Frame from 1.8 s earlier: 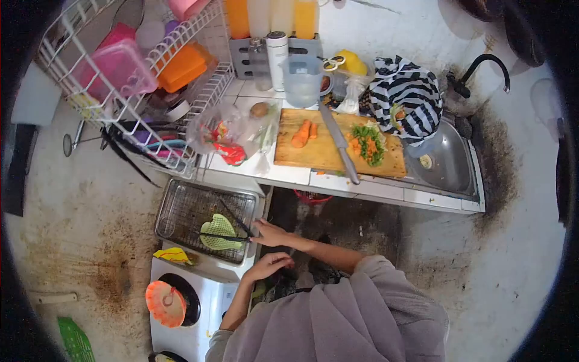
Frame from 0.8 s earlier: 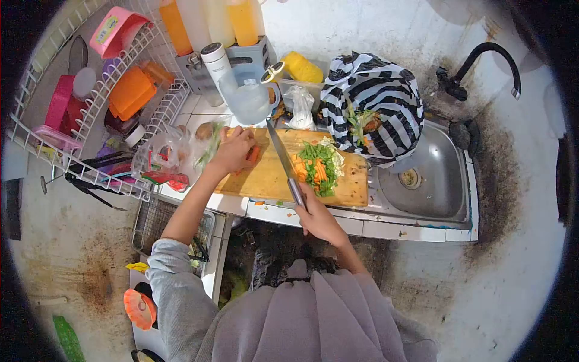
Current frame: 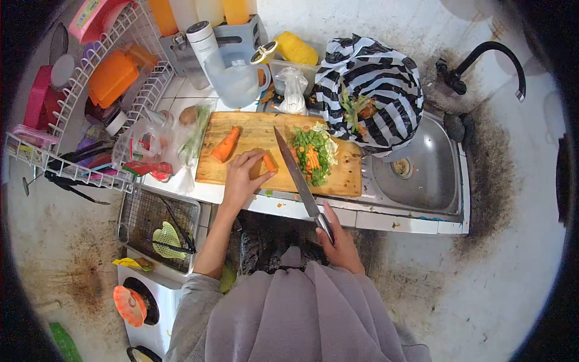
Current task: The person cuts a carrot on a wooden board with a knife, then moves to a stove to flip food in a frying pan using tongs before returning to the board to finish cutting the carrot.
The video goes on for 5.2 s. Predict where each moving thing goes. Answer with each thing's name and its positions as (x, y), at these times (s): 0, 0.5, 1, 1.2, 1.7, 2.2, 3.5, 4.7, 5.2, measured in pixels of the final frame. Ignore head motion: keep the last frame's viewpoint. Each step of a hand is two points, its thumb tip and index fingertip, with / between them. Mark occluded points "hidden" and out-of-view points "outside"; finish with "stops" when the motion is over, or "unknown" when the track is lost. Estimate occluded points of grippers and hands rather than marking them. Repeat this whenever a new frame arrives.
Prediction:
large steel kitchen knife: (303, 187) (290, 184) (298, 177) (308, 170) (304, 180) (281, 181) (277, 178) (272, 171) (286, 166)
small thin carrot piece: (270, 163) (270, 163) (268, 165) (269, 164) (265, 165) (261, 166) (258, 169) (256, 171) (261, 165)
left hand: (272, 175)/(263, 154) (273, 174)/(264, 155) (270, 176)/(264, 157) (269, 174)/(265, 158) (263, 174)/(257, 162) (259, 172)/(253, 164) stops
right hand: (317, 231)/(327, 203) (305, 227)/(306, 200) (310, 223)/(315, 202) (313, 216)/(319, 200) (312, 223)/(317, 208) (297, 219)/(300, 203) (297, 212)/(296, 195) (291, 204)/(293, 189) (297, 199)/(300, 183)

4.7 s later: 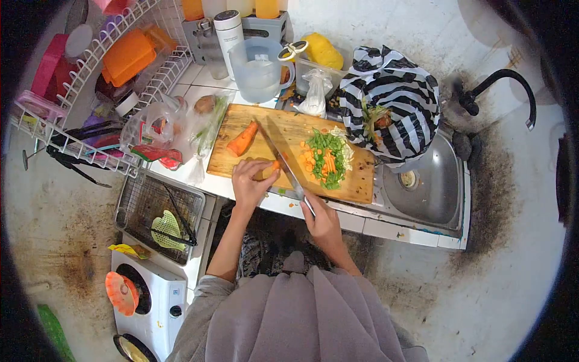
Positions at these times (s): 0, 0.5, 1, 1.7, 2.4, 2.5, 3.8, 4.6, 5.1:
large steel kitchen knife: (287, 170) (301, 166) (300, 165) (296, 169) (297, 167) (292, 170) (308, 177) (371, 171) (367, 196)
right hand: (305, 205)/(308, 190) (313, 200)/(316, 185) (312, 200)/(316, 184) (310, 205)/(313, 190) (309, 204)/(312, 188) (307, 206)/(311, 190) (322, 198)/(308, 205) (378, 182)/(363, 186) (373, 213)/(363, 213)

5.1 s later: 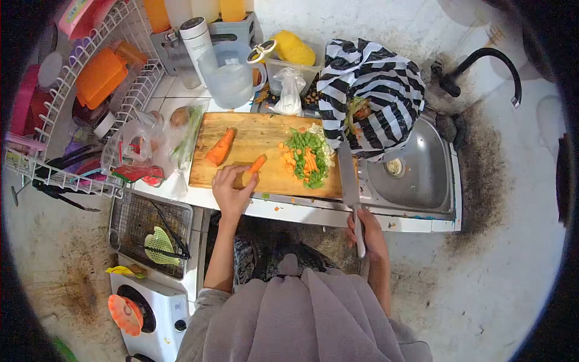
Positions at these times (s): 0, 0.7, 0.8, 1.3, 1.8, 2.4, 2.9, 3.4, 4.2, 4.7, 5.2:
large steel kitchen knife: (352, 192) (283, 173) (276, 172) (273, 173) (263, 158) (266, 163) (266, 160) (261, 156) (264, 158) (268, 158) (260, 155)
left hand: (253, 176)/(246, 169) (260, 168)/(252, 156) stops
right hand: (360, 208)/(350, 209) (306, 218)/(307, 198) (301, 216)/(300, 195) (294, 212)/(293, 194) (279, 193)/(279, 171) (284, 198)/(282, 177) (286, 192)/(284, 173) (275, 183)/(273, 164) (277, 187)/(276, 166) (284, 188)/(282, 168) (276, 190)/(275, 170)

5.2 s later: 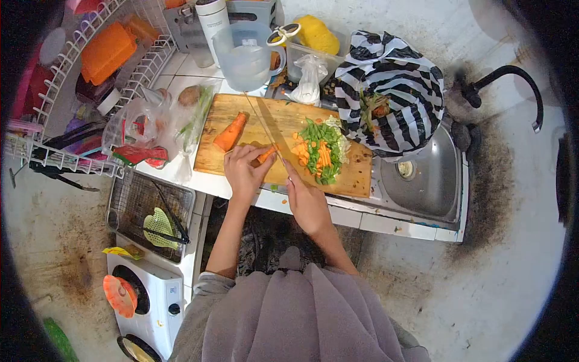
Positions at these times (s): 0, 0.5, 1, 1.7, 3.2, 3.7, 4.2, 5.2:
large steel kitchen knife: (273, 145) (268, 142) (271, 141) (280, 152) (271, 147) (284, 162) (281, 157) (277, 154)
right hand: (287, 184)/(287, 161) (284, 178)/(283, 153) (280, 170)/(279, 147) (297, 185)/(295, 163) (284, 175)/(279, 148) (300, 199)/(301, 176) (294, 189)/(293, 167) (293, 190)/(292, 167)

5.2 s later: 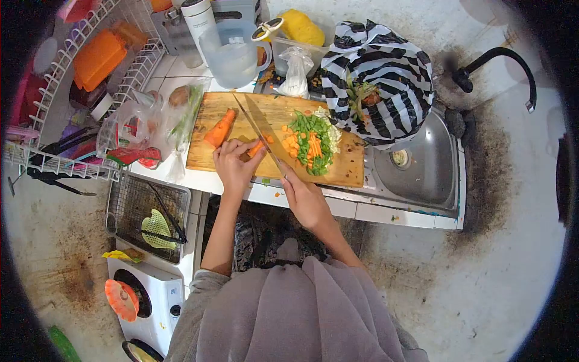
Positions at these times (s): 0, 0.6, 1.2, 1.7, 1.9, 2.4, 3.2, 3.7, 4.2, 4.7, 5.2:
right hand: (284, 181)/(282, 158) (284, 182)/(283, 160) (279, 174)/(277, 151) (269, 165)/(269, 143) (269, 164)/(268, 141) (284, 176)/(281, 157) (275, 170)/(274, 151) (280, 176)/(280, 159) (282, 175)/(284, 157) (282, 177)/(282, 159) (277, 169)/(275, 149)

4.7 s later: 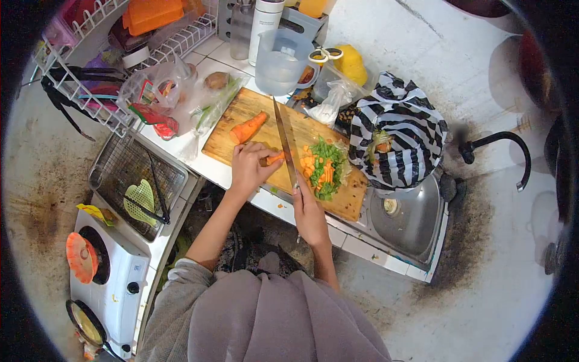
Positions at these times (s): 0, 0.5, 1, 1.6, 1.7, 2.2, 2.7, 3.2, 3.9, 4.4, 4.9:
large steel kitchen knife: (289, 163) (287, 155) (284, 148) (288, 159) (288, 158) (283, 151) (282, 149) (293, 160) (287, 157) (292, 156) (286, 153)
right hand: (295, 191)/(298, 175) (294, 182)/(295, 164) (288, 173)/(291, 155) (297, 189)/(299, 172) (296, 189)/(297, 172) (287, 176)/(290, 158) (282, 168)/(287, 150) (301, 194)/(305, 172) (294, 185)/(297, 164) (300, 188)/(303, 170) (290, 185)/(294, 165)

